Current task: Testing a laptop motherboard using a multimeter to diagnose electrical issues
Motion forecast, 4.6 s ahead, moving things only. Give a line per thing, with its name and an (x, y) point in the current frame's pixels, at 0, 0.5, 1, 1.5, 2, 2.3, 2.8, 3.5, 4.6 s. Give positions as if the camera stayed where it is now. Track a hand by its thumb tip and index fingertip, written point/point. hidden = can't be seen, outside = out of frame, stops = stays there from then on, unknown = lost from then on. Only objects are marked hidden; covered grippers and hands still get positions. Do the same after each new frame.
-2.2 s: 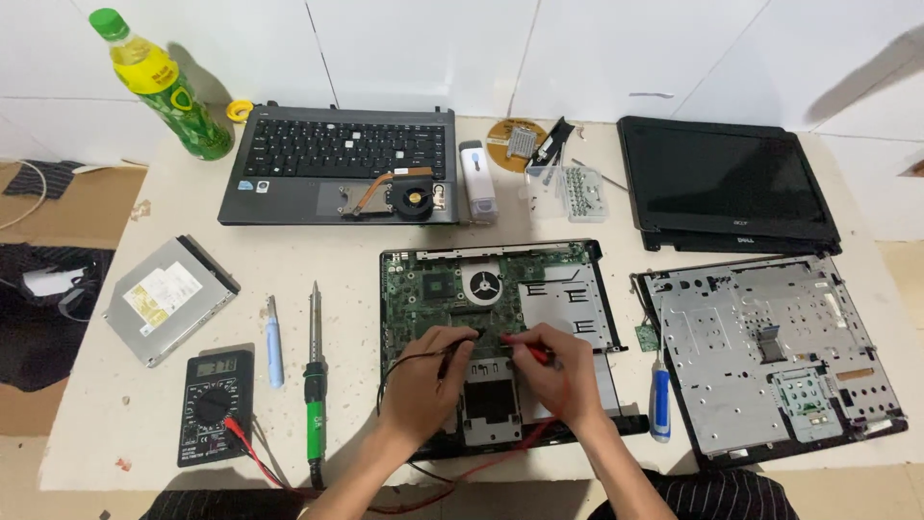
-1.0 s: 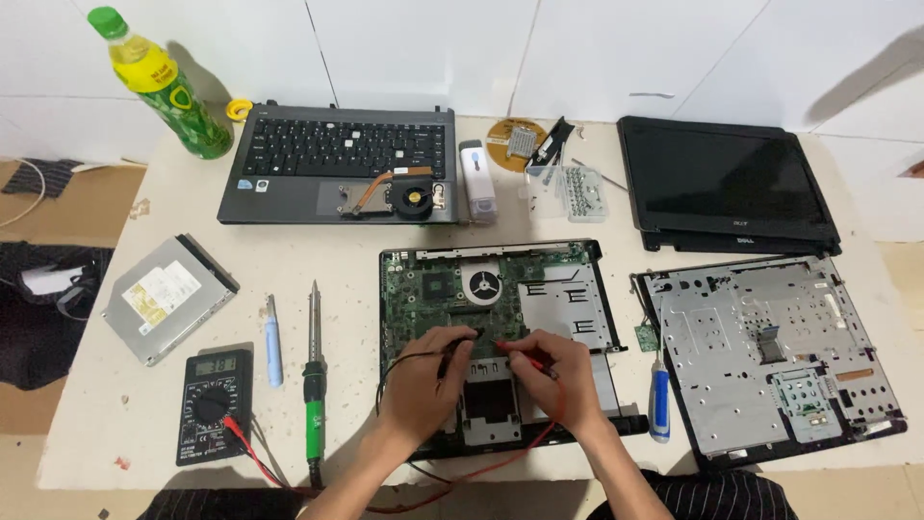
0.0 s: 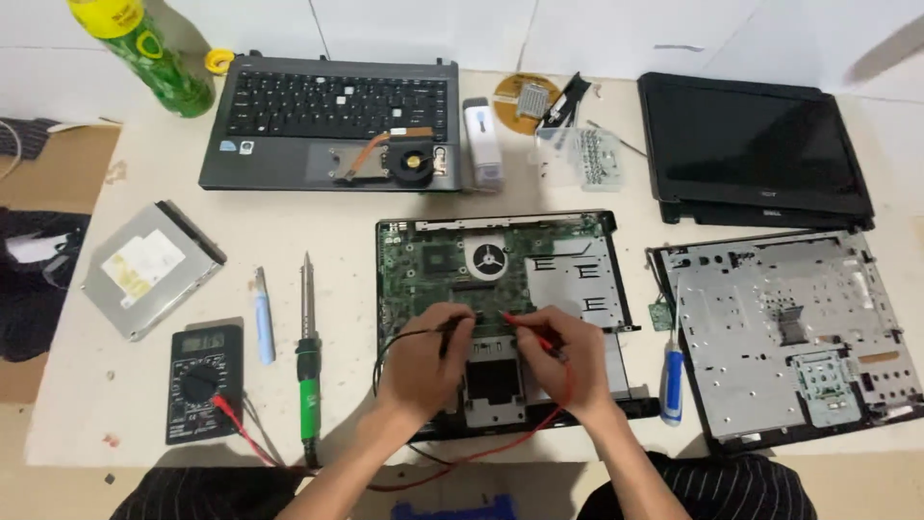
left hand: (471, 315)/(471, 313) (468, 317)/(472, 310) (471, 317)/(475, 306) (465, 306)/(476, 294) (457, 305)/(469, 306) (456, 305)/(468, 305) (457, 304)/(469, 305) (466, 306)/(475, 294) (473, 318)/(478, 300)

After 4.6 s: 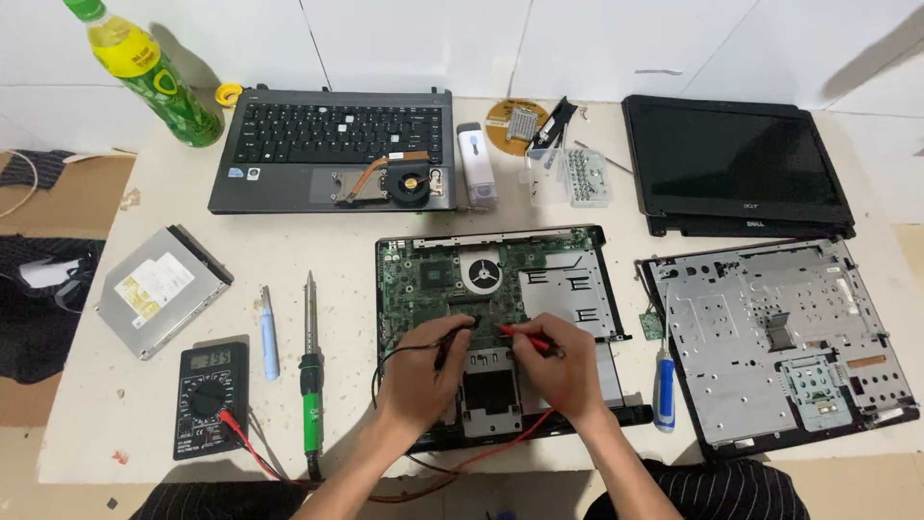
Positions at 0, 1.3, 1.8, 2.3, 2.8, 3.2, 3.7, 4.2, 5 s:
right hand: (518, 338)/(512, 338) (533, 327)/(527, 327) (532, 326)/(527, 327) (528, 326)/(527, 331) (524, 328)/(522, 331) (516, 330)/(519, 338) (515, 332)/(516, 334) stops

